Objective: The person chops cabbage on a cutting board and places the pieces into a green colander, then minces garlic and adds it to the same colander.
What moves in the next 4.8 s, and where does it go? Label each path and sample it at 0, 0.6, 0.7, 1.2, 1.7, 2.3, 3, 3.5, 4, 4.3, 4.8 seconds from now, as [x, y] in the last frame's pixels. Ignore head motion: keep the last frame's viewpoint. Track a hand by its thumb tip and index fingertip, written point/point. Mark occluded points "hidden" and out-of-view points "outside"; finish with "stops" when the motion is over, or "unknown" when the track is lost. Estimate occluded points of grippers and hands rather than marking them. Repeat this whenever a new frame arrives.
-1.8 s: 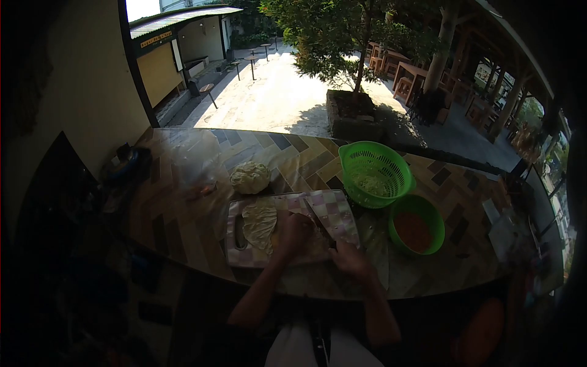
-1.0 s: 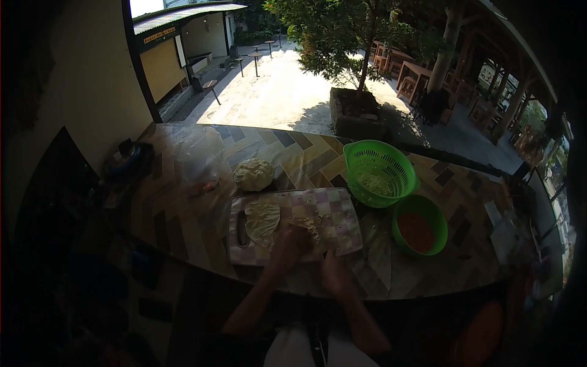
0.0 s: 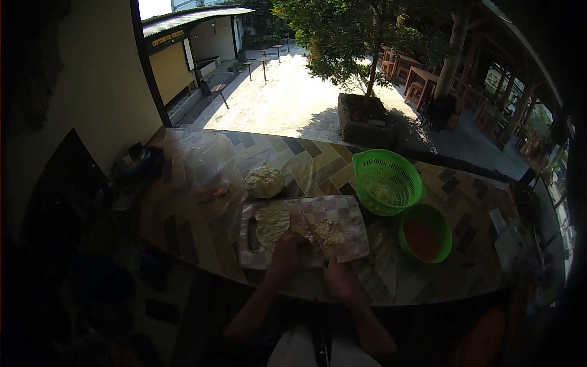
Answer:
kitchen knife: [315, 239] [315, 238] [313, 237] [315, 234] [317, 236] [320, 239] [311, 232] [310, 228] [308, 231] [318, 236] [328, 232]
left hand: [305, 246]/[307, 242] [307, 246]/[307, 241] [305, 243]/[304, 238] [304, 241]/[307, 236] [311, 240]/[307, 237] [310, 240]/[308, 238] [300, 235]/[303, 226] [300, 234]/[304, 227] [300, 233]/[303, 229] [305, 235]/[307, 231] [318, 248]/[315, 244]
right hand: [325, 267]/[330, 260] [322, 266]/[330, 262] [319, 267]/[328, 263] [323, 262]/[329, 257] [326, 262]/[332, 256] [331, 264]/[336, 259] [317, 261]/[325, 259] [317, 252]/[323, 252] [313, 257]/[320, 255] [326, 261]/[333, 254] [337, 254]/[340, 250]

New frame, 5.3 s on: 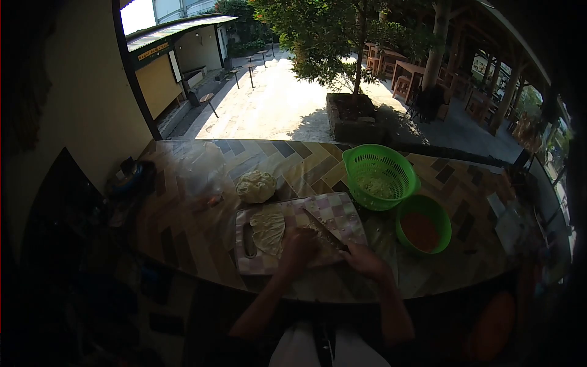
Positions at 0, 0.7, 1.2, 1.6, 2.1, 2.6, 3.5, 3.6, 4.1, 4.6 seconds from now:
kitchen knife: [327, 232] [344, 223] [336, 229] [333, 226] [340, 228] [345, 237] [332, 243] [335, 245] [343, 245] [353, 233]
left hand: [318, 247]/[319, 236] [312, 232]/[313, 226] [312, 233]/[313, 229] [331, 250]/[337, 234] [333, 256]/[342, 236] [318, 236]/[317, 228] [340, 258]/[341, 249] [344, 261]/[346, 251] [323, 236]/[323, 228] [315, 231]/[315, 229]
right hand: [339, 253]/[343, 250] [359, 246]/[362, 237] [354, 251]/[355, 244] [345, 249]/[342, 254] [352, 250]/[348, 255] [362, 262]/[361, 267] [343, 262]/[351, 254] [343, 261]/[352, 252] [358, 269]/[366, 259] [373, 260]/[377, 258]

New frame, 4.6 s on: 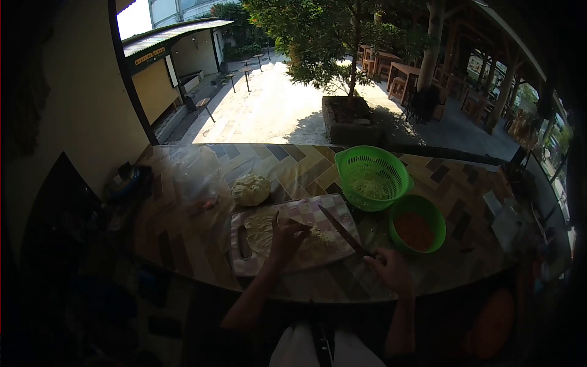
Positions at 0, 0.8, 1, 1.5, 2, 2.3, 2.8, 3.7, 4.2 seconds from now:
kitchen knife: [345, 234] [330, 239] [324, 241] [337, 210] [385, 179] [387, 179] [389, 175] [393, 170] [388, 172]
chopped cabbage pile: [316, 239] [313, 237] [311, 235] [329, 205] [371, 181] [372, 190] stops
left hand: [308, 232]/[308, 231] [313, 246]/[314, 233] [312, 241]/[314, 234] [328, 207]/[331, 198] [371, 174]/[374, 170] [367, 170]/[371, 165] [378, 170]/[385, 160] [381, 173]/[385, 162] [376, 166]/[376, 158]
right hand: [366, 261]/[371, 258] [341, 261]/[344, 271] [334, 261]/[337, 270] [352, 231]/[349, 246] [396, 193]/[401, 199] [396, 192]/[400, 198] [399, 192]/[400, 202] [401, 186]/[401, 202] [395, 191]/[396, 205]

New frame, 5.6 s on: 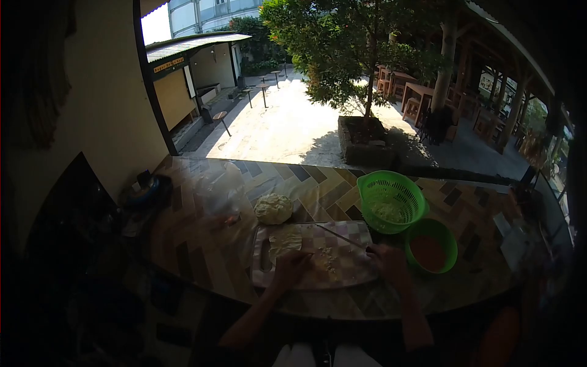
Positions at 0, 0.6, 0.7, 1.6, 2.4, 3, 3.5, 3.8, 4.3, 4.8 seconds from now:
kitchen knife: [347, 239] [349, 259] [348, 255] [360, 249] [346, 260] [335, 261] [339, 258] [335, 257] [344, 262] [328, 261]
left hand: [309, 257]/[309, 254] [305, 251]/[305, 245] [306, 249]/[306, 242] [320, 257]/[324, 250] [326, 275]/[331, 263] [323, 278]/[327, 271] [327, 283]/[322, 261] [321, 271]/[321, 259] [322, 273]/[327, 262] [323, 273]/[326, 264]
right hand: [370, 256]/[369, 249] [377, 267]/[375, 259] [378, 269]/[376, 261] [378, 269]/[380, 263] [357, 282]/[363, 282] [346, 285]/[354, 273] [347, 279]/[352, 271] [347, 279]/[352, 272] [348, 287]/[356, 284] [328, 289]/[338, 287]

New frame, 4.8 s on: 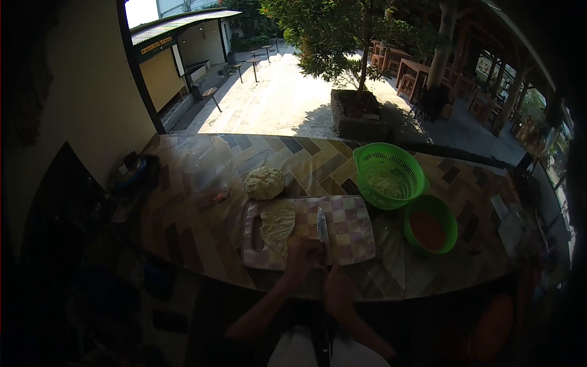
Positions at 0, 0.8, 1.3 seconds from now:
kitchen knife: [324, 239] [398, 166] [403, 170]
small heap of pale minced bits: [320, 247] [390, 167] [388, 177]
left hand: [318, 251]/[321, 241] [389, 166]/[392, 161] [385, 172]/[386, 167]
right hand: [324, 269]/[335, 266] [399, 187]/[403, 195] [404, 187]/[410, 191]

